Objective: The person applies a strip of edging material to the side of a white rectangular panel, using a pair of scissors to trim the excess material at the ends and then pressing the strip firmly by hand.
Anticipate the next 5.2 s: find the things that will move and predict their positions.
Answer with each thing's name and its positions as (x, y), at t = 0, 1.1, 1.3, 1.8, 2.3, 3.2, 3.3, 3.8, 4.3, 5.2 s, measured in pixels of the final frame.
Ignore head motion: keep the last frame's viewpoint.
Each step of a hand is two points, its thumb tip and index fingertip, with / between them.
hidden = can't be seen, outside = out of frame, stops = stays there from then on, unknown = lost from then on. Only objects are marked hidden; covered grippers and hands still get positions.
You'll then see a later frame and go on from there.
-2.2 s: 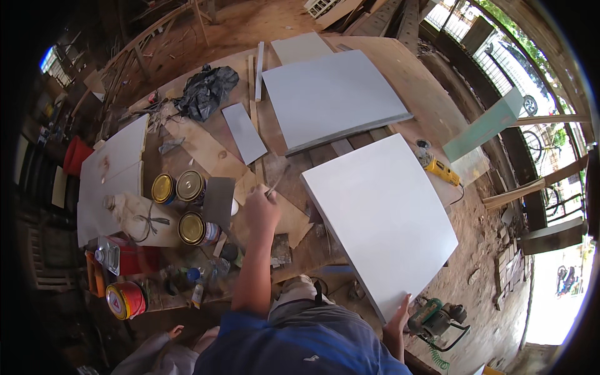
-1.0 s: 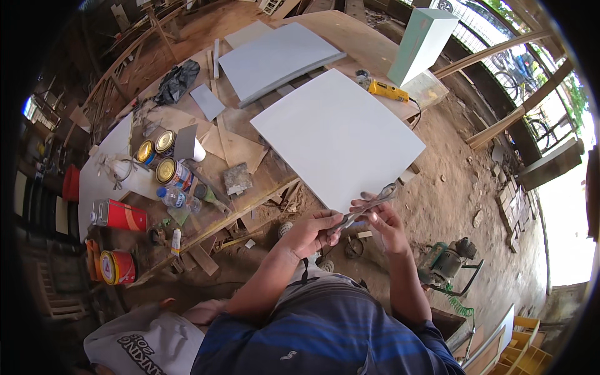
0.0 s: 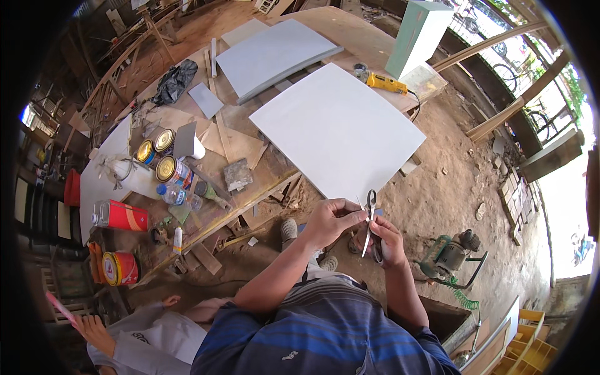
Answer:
metal scissors: (369, 222) (382, 219) (390, 229) (398, 231) (413, 211) (457, 135) (458, 135) (455, 138) stops
white rectangular panel with gray edging: (338, 134) (338, 134) (338, 134) (336, 132) (341, 107) (367, 67) stops
left hand: (363, 215)/(363, 212) (335, 217)/(336, 223) (333, 210)/(333, 213) (330, 194)/(330, 190) (350, 151)/(353, 145) (422, 106)/(413, 107) stops
right hand: (375, 221)/(367, 227) (388, 217)/(385, 216) (393, 227)/(391, 229) (395, 232)/(395, 235) (416, 210)/(415, 211) (458, 144)/(461, 144) (458, 144)/(460, 143) (459, 148)/(461, 145) (455, 150)/(458, 146) (453, 148)/(455, 145)

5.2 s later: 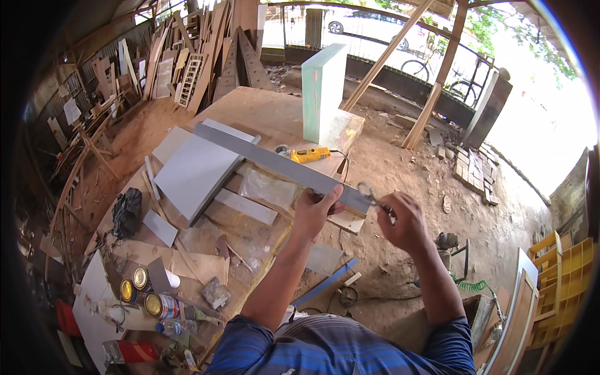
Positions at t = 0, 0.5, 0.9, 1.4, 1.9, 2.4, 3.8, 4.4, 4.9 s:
metal scissors: (376, 202) (374, 204) (377, 199) (374, 205) (371, 210) (384, 251) (319, 251) (279, 170) (217, 146)
white rectangular panel with gray edging: (282, 166) (281, 165) (282, 165) (283, 165) (283, 167) (279, 178) (280, 222) (271, 187) (254, 171)
left hand: (338, 187)/(333, 189) (337, 186)/(333, 187) (338, 186)/(334, 188) (339, 186)/(335, 188) (340, 188)/(336, 189) (333, 203)/(330, 201) (266, 268)/(276, 265) (271, 196)/(293, 203) (282, 189)/(299, 202)
right hand: (380, 213)/(381, 209) (380, 213)/(382, 208) (382, 209)/(385, 207) (382, 208)/(384, 206) (379, 213)/(382, 210) (383, 255)/(387, 253) (319, 252)/(318, 246) (281, 175)/(283, 170) (211, 145)/(216, 143)

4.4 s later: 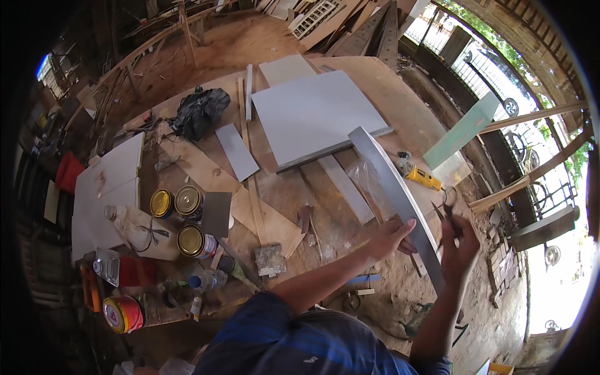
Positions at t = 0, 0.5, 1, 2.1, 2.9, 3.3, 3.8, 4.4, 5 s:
metal scissors: (448, 216) (401, 139) (483, 261) (452, 286) (469, 261) (483, 228) stops
white rectangular panel with gray edging: (401, 202) (393, 172) (408, 215) (503, 215) (389, 235) (395, 237) (395, 231) (398, 228) (398, 226)
left hand: (411, 220)/(417, 234) (423, 220)/(422, 237) (409, 203)/(384, 192) (553, 175)/(519, 122) (426, 251)/(409, 205) (430, 256)/(410, 212) (431, 252)/(410, 209) (432, 248)/(412, 206) (432, 246)/(412, 204)
right hand: (449, 223)/(451, 218) (398, 134)/(399, 133) (483, 258)/(482, 257) (455, 284)/(450, 285) (471, 261)/(467, 259) (483, 235)/(483, 231) stops

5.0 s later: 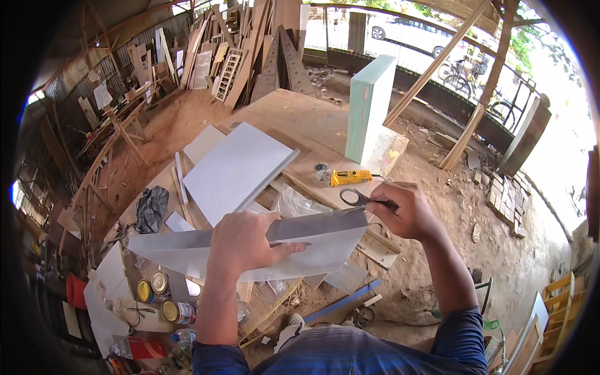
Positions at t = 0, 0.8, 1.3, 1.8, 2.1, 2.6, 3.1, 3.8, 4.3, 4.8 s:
metal scissors: (367, 202) (369, 206) (387, 221) (387, 242) (390, 248) (392, 272) (392, 280) stops
white rectangular panel with gray edging: (257, 248) (257, 249) (253, 250) (255, 255) (253, 260) (260, 280) (263, 287) stops
left hand: (303, 252)/(272, 222) (302, 251)/(272, 222) (305, 253)/(272, 223) (304, 261)/(273, 235) (343, 257)/(329, 233) (377, 301)/(340, 256) (383, 306)/(340, 269) (381, 307)/(339, 272) stops
right hand: (370, 208)/(377, 202) (375, 212)/(379, 206) (393, 221)/(393, 218) (395, 240)/(391, 237) (397, 253)/(395, 244) (390, 271)/(394, 270) (390, 278)/(393, 278) stops

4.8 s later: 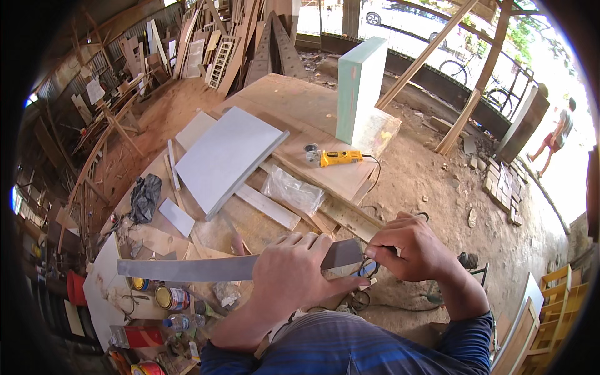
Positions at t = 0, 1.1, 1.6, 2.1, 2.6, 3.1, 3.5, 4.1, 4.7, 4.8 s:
metal scissors: (375, 255) (382, 233) (396, 251) (391, 260) (382, 270) (380, 273) (379, 269) (378, 265) (378, 258) (377, 253)
white rectangular panel with gray edging: (244, 267) (242, 262) (242, 266) (243, 270) (244, 278) (244, 280) (246, 278) (246, 276) stops
left hand: (365, 282)/(320, 250) (357, 235)/(350, 227) (355, 253)/(354, 246) (355, 264)/(354, 252) (365, 278)/(344, 248) (347, 279)/(349, 253) (349, 273)/(351, 251) (349, 267)/(350, 247) (346, 258)/(348, 244) (345, 259)/(348, 244)
right hand: (376, 253)/(377, 253) (380, 233)/(368, 238) (388, 259)/(377, 238) (393, 255)/(393, 238) (378, 265)/(391, 262) (375, 271)/(393, 270) (373, 265)/(391, 266) (373, 259)/(390, 261) (372, 250)/(390, 254) (371, 247)/(389, 251)

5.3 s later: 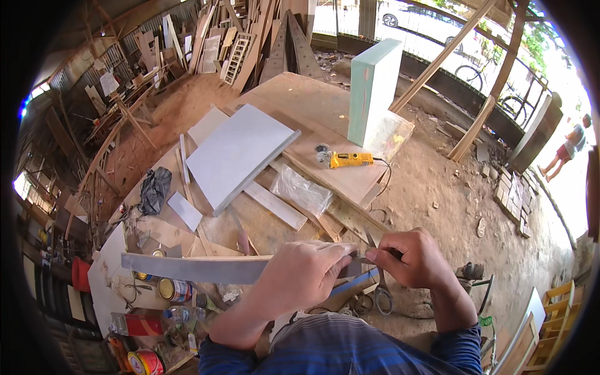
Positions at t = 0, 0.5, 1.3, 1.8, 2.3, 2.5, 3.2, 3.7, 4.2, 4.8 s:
metal scissors: (376, 262) (376, 263) (373, 264) (374, 260) (374, 246) (395, 234) (393, 254) (399, 252) (396, 240) (401, 109)
white rectangular panel with gray edging: (241, 270) (241, 272) (239, 274) (241, 271) (240, 268) (245, 264) (247, 252) (244, 252) (231, 240) (228, 249)
left hand: (345, 264)/(350, 249) (341, 262)/(351, 249) (343, 265)/(347, 254) (341, 261)/(346, 253) (339, 244)/(343, 233) (345, 238)/(344, 233) (362, 253)/(355, 232) (342, 239)/(355, 209) (247, 233)/(242, 204) (251, 251)/(233, 225)
right hand: (370, 256)/(388, 261) (369, 254)/(388, 260) (367, 256)/(385, 260) (366, 253)/(386, 258) (372, 231)/(386, 241) (393, 223)/(402, 232) (393, 241)/(400, 255) (400, 242)/(406, 256) (398, 229)/(402, 246) (403, 82)/(392, 93)

